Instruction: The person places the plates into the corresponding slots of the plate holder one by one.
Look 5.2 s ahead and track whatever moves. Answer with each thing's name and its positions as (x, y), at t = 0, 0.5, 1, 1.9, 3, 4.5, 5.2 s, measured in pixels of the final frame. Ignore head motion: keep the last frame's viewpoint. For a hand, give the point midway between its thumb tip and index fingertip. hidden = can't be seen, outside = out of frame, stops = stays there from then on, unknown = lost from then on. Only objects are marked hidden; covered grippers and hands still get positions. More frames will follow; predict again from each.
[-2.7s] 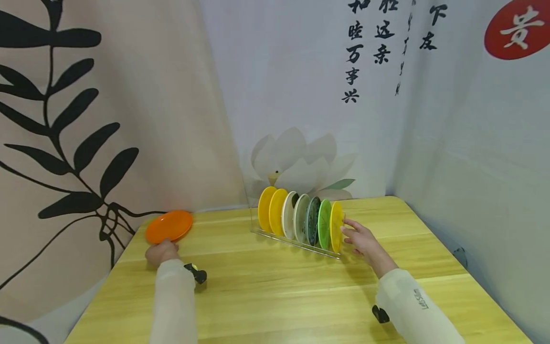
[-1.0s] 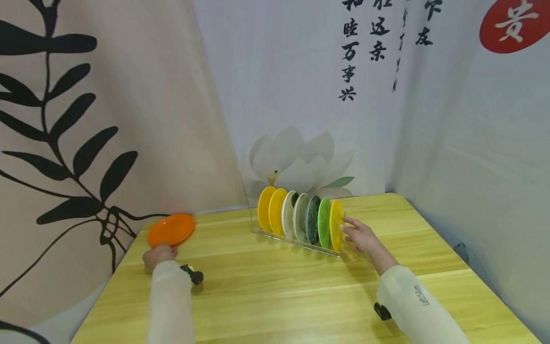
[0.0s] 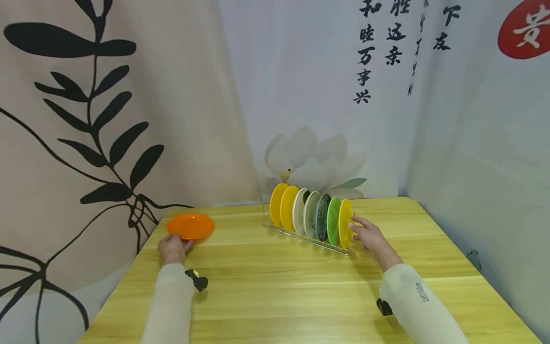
orange plate: (191, 226) (190, 223) (207, 210) (229, 196) (255, 188) (269, 199) (269, 199)
left hand: (171, 235) (171, 226) (186, 214) (209, 200) (237, 192) (252, 201) (273, 212)

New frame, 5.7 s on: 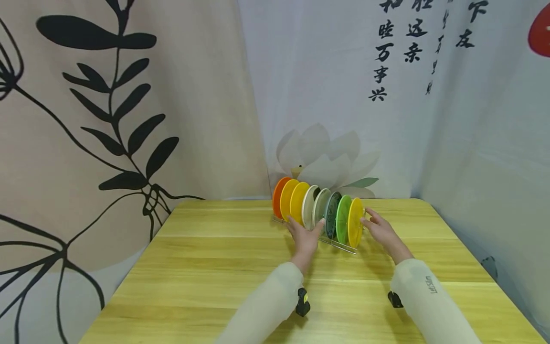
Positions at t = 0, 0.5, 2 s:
orange plate: (278, 195) (278, 194) (291, 176)
wire plate rack with colorful plates: (318, 217) (316, 216) (306, 221)
left hand: (298, 217) (298, 217) (276, 216)
right hand: (359, 213) (356, 216) (329, 244)

